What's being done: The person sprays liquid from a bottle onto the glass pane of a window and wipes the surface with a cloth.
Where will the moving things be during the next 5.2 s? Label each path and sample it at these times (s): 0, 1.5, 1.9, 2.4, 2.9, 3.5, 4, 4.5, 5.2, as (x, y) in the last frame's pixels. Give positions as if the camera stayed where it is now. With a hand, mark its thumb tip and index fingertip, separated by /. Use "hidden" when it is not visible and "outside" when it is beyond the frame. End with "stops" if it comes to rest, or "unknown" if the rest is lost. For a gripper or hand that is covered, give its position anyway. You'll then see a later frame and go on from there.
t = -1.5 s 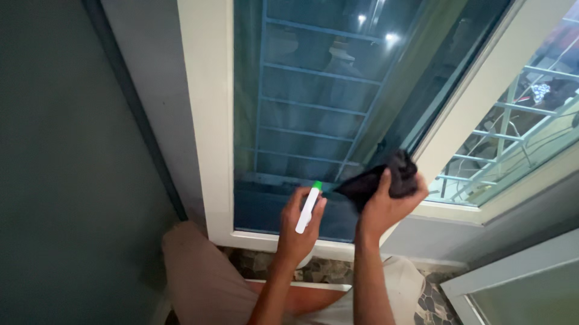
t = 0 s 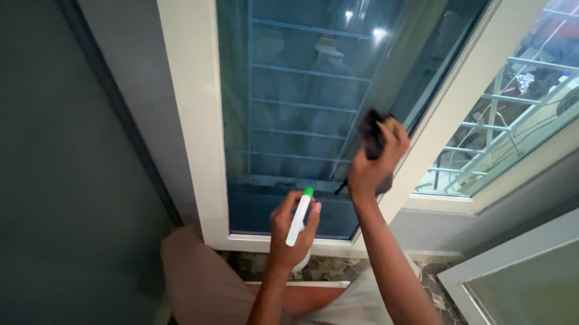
white spray bottle with green nozzle: (298, 235) (297, 234) (298, 233) (296, 235) (294, 233) (292, 233) (292, 229) (295, 206) (291, 197)
dark cloth with yellow patch: (373, 150) (371, 170) (345, 178) (339, 176) (332, 175) (330, 177) (329, 156) (365, 154) (354, 174)
left hand: (319, 204)/(312, 200) (318, 207)/(312, 201) (319, 207)/(312, 200) (318, 206)/(310, 199) (314, 205)/(308, 197) (311, 203)/(305, 196) (312, 201)/(305, 195) (320, 176)/(313, 172) (315, 164)/(311, 160)
right hand: (364, 143)/(375, 128) (361, 165)/(368, 151) (336, 176)/(338, 161) (330, 174)/(331, 160) (318, 177)/(316, 162) (319, 179)/(319, 164) (318, 160)/(318, 141) (351, 149)/(363, 137) (343, 169)/(350, 154)

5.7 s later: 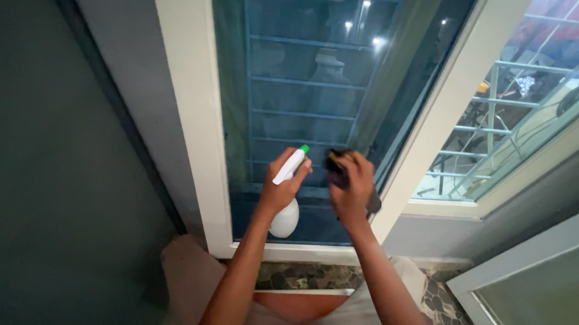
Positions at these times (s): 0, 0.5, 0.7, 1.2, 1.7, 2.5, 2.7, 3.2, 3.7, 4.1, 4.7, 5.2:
dark cloth with yellow patch: (348, 176) (345, 179) (378, 178) (364, 187) (353, 183) (368, 174) (377, 158) (346, 164) (344, 163) (373, 148) (366, 148) (372, 154)
right hand: (336, 173)/(340, 158) (334, 179)/(338, 165) (364, 170)/(375, 160) (346, 179)/(358, 167) (337, 178)/(348, 165) (353, 166)/(367, 156) (361, 144)/(377, 136) (330, 162)/(336, 146) (335, 169)/(328, 144) (362, 146)/(369, 121) (350, 143)/(367, 116) (373, 160)/(372, 126)

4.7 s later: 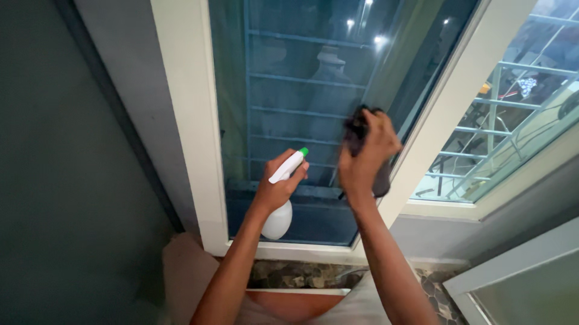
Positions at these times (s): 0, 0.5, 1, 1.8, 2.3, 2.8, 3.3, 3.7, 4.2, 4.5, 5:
dark cloth with yellow patch: (365, 147) (371, 153) (376, 171) (356, 160) (365, 151) (374, 152) (381, 171) (358, 184) (348, 171) (379, 171) (379, 186)
right hand: (349, 142)/(366, 115) (372, 159)/(371, 125) (377, 176)/(376, 144) (356, 169)/(345, 136) (363, 157)/(361, 124) (373, 158)/(377, 124) (379, 177)/(381, 144) (356, 189)/(349, 161) (347, 178)/(339, 148) (376, 172)/(382, 140) (372, 186)/(379, 156)

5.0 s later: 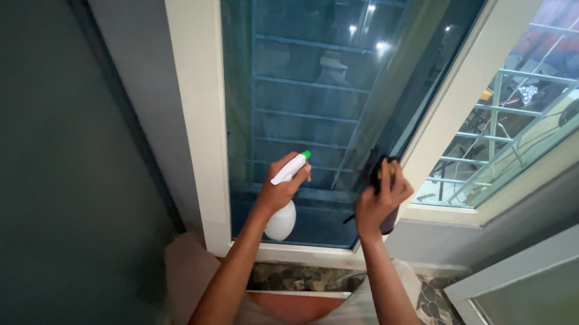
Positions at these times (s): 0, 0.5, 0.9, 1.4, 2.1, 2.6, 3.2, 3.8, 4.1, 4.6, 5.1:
dark cloth with yellow patch: (383, 190) (360, 189) (355, 161) (375, 157) (353, 160) (363, 154) (363, 153) (356, 156) (362, 189) (349, 187) (346, 170)
right hand: (376, 189)/(383, 159) (358, 193)/(353, 164) (352, 168)/(347, 135) (369, 164)/(373, 127) (349, 167)/(339, 134) (357, 162)/(353, 127) (356, 159)/(354, 125) (346, 162)/(345, 129) (356, 188)/(356, 159) (343, 188)/(337, 161) (342, 174)/(335, 145)

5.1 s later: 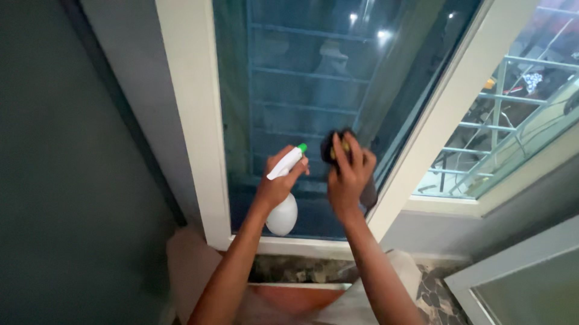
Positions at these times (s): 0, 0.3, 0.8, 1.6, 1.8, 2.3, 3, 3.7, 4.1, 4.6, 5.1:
white spray bottle with green nozzle: (283, 193) (284, 193) (282, 191) (283, 193) (283, 192) (284, 193) (300, 215) (336, 198) (330, 193) (339, 218) (338, 220)
dark cloth with yellow patch: (346, 163) (375, 161) (367, 171) (349, 146) (337, 176) (338, 153) (305, 163) (322, 171) (318, 160) (309, 159) (299, 153)
left hand: (306, 161)/(304, 164) (305, 162)/(305, 165) (305, 162)/(304, 164) (304, 162)/(304, 164) (305, 161)/(305, 164) (305, 162)/(304, 166) (316, 183)/(321, 175) (351, 200)/(328, 155) (310, 161)/(309, 144) (317, 157)/(317, 142) (300, 147)/(297, 130)
right hand: (341, 167)/(334, 138) (367, 163)/(374, 131) (358, 172)/(366, 142) (341, 151)/(341, 119) (330, 182)/(327, 152) (333, 158)/(330, 124) (323, 188)/(319, 161) (320, 190)/(338, 165) (323, 180)/(335, 143) (336, 199)/(337, 176) (330, 200)/(331, 184)

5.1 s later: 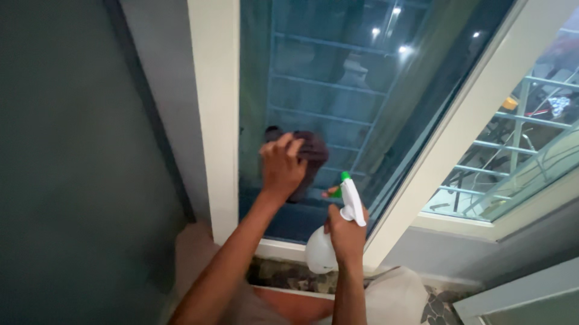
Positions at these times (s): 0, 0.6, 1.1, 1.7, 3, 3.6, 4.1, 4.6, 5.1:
dark cloth with yellow patch: (302, 159) (287, 162) (295, 171) (298, 172) (288, 132) (286, 146) (297, 136) (274, 130) (272, 159)
left hand: (304, 154)/(301, 137) (288, 152)/(280, 136) (295, 161)/(290, 144) (304, 171)/(297, 150) (288, 132)/(281, 110) (289, 141)/(279, 121) (300, 133)/(295, 112) (276, 127)/(265, 104) (274, 155)/(260, 134)
right hand: (330, 206)/(331, 190) (331, 208)/(335, 183) (328, 209)/(330, 187) (337, 209)/(360, 189) (332, 202)/(334, 186) (320, 205)/(331, 186) (339, 203)/(344, 187) (338, 200)/(346, 183) (331, 204)/(343, 180)

